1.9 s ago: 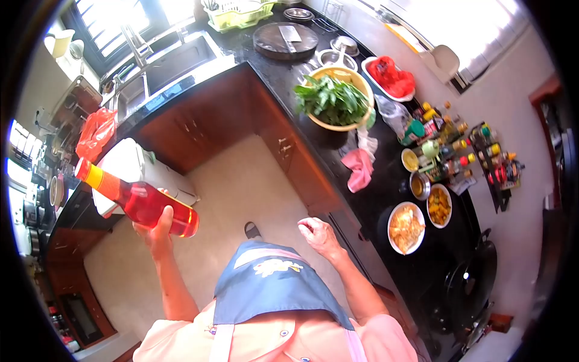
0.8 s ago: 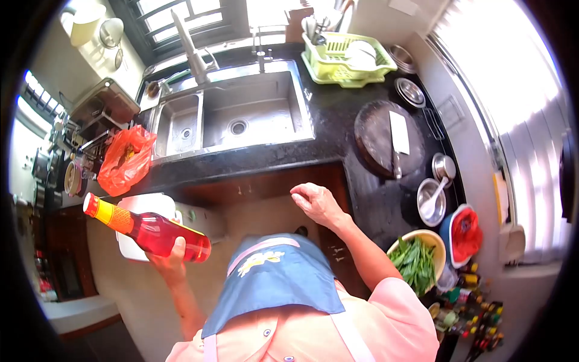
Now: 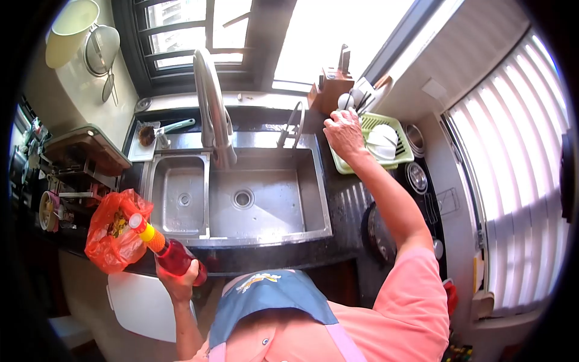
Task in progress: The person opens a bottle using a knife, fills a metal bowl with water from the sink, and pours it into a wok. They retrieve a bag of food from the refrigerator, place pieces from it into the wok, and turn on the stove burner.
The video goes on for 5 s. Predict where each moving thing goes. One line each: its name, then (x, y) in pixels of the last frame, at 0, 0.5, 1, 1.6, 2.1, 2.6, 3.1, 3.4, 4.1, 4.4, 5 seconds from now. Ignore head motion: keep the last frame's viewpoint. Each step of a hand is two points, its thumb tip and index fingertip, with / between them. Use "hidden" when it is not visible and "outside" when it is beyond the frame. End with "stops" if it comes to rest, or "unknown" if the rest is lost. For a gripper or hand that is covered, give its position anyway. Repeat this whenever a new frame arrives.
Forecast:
glass bottle of red liquid: (172, 255) (190, 262) (194, 253) (200, 246) (228, 240) (220, 247) (223, 250) (229, 254) (230, 254) (232, 252) (238, 245)
small dark-handled knife: hidden hidden (340, 66) (371, 149) (255, 211) (217, 210) (223, 220) (224, 231) (228, 224) (235, 220) (260, 147)
yellow-orange bottle neck wrapper: (152, 237) (167, 265) (184, 239) (183, 195) (218, 176) (215, 182) (218, 186) (227, 191) (220, 189) (224, 187) (235, 191)
red plastic cap seal: (138, 223) (150, 250) (168, 224) (168, 169) (215, 149) (212, 162) (216, 164) (226, 167) (221, 164) (225, 161) (241, 161)
left hand: (194, 263)/(173, 247) (211, 263)/(184, 253) (218, 256)/(189, 248) (224, 271)/(208, 232) (240, 261)/(238, 223) (229, 267)/(234, 237) (228, 268)/(237, 239) (229, 273)/(245, 247) (220, 281)/(246, 233) (221, 280)/(250, 231) (245, 278)/(250, 240)
right hand: (328, 128)/(329, 127) (314, 83)/(317, 80) (332, 49)/(335, 53) (360, 159)/(353, 153) (282, 225)/(269, 203) (253, 222)/(235, 212) (255, 225)/(235, 220) (255, 230)/(237, 230) (264, 213)/(252, 205) (264, 222)/(253, 217) (251, 195)/(240, 179)

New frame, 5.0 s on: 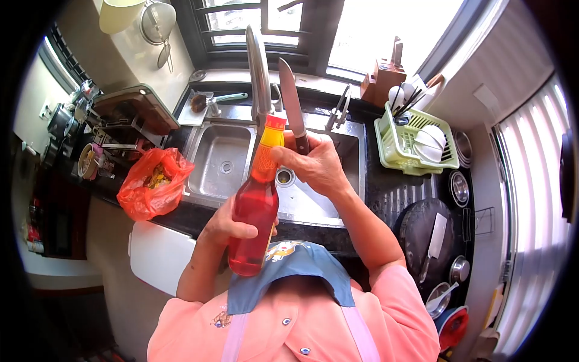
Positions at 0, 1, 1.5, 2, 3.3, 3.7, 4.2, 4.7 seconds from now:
glass bottle of red liquid: (257, 201) (263, 215) (285, 215) (275, 215) (268, 211) (267, 204) (270, 203) (289, 225)
small dark-handled knife: (294, 109) (337, 138) (362, 74) (419, 107) (405, 108) (325, 130) (339, 135) (339, 118)
yellow-orange bottle neck wrapper: (268, 152) (275, 170) (321, 124) (391, 102) (298, 202) stops
red plastic cap seal: (276, 121) (287, 138) (327, 149) (315, 164) (299, 162) (295, 148) (291, 142) (338, 190)
left hand: (254, 232)/(272, 201) (252, 258)/(286, 198) (276, 253)/(303, 206) (279, 243)/(284, 199) (268, 240)/(279, 206) (264, 234)/(280, 200) (266, 236)/(283, 194) (274, 257)/(302, 219)
right hand: (277, 150)/(272, 138) (290, 142)/(285, 131) (322, 99)/(311, 96) (400, 105)/(394, 105) (363, 116)/(363, 112) (298, 156)/(297, 143) (302, 148)/(292, 143) (307, 132)/(301, 138)

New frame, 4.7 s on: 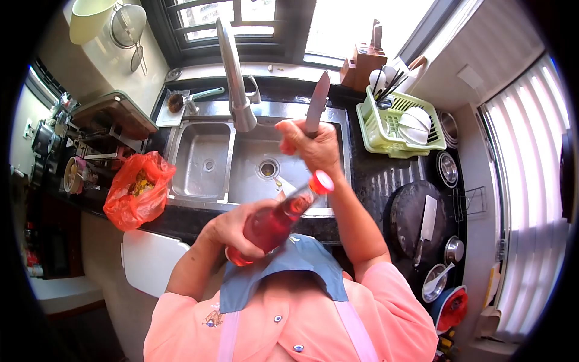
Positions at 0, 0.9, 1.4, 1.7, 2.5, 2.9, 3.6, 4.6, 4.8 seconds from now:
glass bottle of red liquid: (273, 224) (254, 211) (255, 213) (258, 217) (258, 215) (256, 212) (257, 207) (253, 204) (255, 203)
small dark-handled knife: (317, 107) (289, 160) (287, 164) (291, 174) (325, 113) (292, 164) (281, 145) (307, 133) (299, 139)
red plastic cap seal: (321, 183) (291, 148) (292, 152) (300, 157) (296, 156) (291, 149) (286, 138) (277, 143) (279, 144)
left hand: (261, 258)/(287, 216) (250, 235)/(270, 209) (245, 242)/(275, 206) (253, 249)/(274, 208) (263, 246)/(264, 199) (260, 243)/(266, 199) (263, 232)/(266, 191) (263, 235)/(260, 188) (267, 228)/(256, 183)
right hand: (284, 125)/(279, 131) (310, 171)/(302, 142) (308, 180)/(296, 148) (312, 184)/(301, 151) (338, 143)/(329, 120) (311, 180)/(306, 143) (315, 160)/(291, 139) (286, 151)/(281, 142) (290, 147)/(286, 137)

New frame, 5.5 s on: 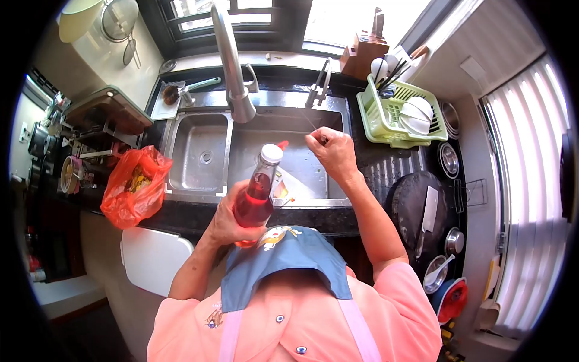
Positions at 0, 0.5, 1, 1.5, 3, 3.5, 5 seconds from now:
glass bottle of red liquid: (254, 203) (251, 200) (272, 197) (269, 199) (259, 203) (242, 215) (296, 207)
small dark-handled knife: (317, 131) (370, 166) (386, 183) stops
red plastic cap seal: (282, 145) (275, 179) stops
small white bottle cap: (271, 153) (262, 158) (302, 164) hidden hidden (271, 186) (366, 213)
left hand: (264, 232)/(259, 183) (262, 220)/(251, 182) (275, 218)/(271, 184) (276, 216)/(271, 185) (271, 220)/(258, 188) (260, 224)/(241, 197) (255, 197)/(254, 215)
right hand: (311, 138)/(312, 135) (373, 179)/(375, 168) (308, 174)/(302, 154) (298, 179)/(298, 166) (281, 179)/(270, 167) (273, 188)/(259, 181) (371, 217)/(383, 208)

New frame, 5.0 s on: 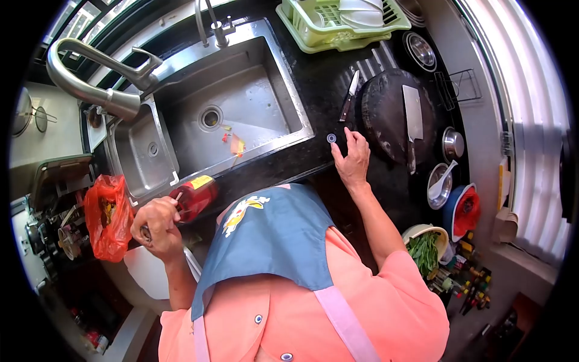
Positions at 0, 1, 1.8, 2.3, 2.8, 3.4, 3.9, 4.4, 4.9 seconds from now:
glass bottle of red liquid: (185, 205) (261, 267) (381, 335) (411, 319) (434, 283) (442, 272) stops
left hand: (150, 207)/(165, 222) (305, 304)/(285, 305) (395, 348)/(411, 329) (404, 314)/(406, 307) (414, 306)/(415, 300) (399, 314)/(398, 307) (377, 321)/(374, 317) (338, 303)/(334, 290) (254, 276)/(250, 262)
right hand: (336, 145)/(347, 129) (253, 281)/(279, 265) (377, 348)/(389, 347) (412, 325)/(418, 326) (436, 287)/(441, 290) (442, 277)/(455, 281) (432, 302)/(441, 298) (396, 299)/(405, 293) (340, 265)/(341, 257)

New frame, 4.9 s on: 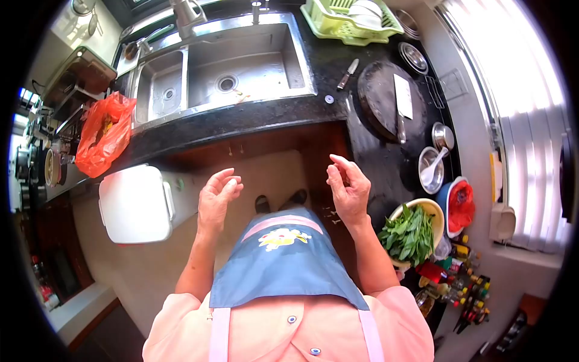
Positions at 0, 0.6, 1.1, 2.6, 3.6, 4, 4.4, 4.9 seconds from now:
small steel bowl: (413, 57) (413, 57) (414, 57) (230, 53) (219, 73) (215, 78) (211, 76) (215, 78)
steel faucet lever: (201, 9) (201, 9) hidden (199, 8) (188, 11) (188, 9) (187, 9) (183, 7)
left hand: (233, 180)/(233, 170) (235, 119)/(232, 116) (258, 84)/(251, 86) (204, 3)/(204, 2) (204, 6)/(204, 4) (204, 5)/(204, 3) (203, 4)/(203, 2) outside
right hand: (330, 169)/(332, 160) (419, 66)/(417, 68) (419, 64)/(423, 72) (242, 48)/(246, 50) (232, 65)/(237, 67) (228, 75)/(227, 75) (225, 73)/(223, 74) (228, 76)/(227, 77)

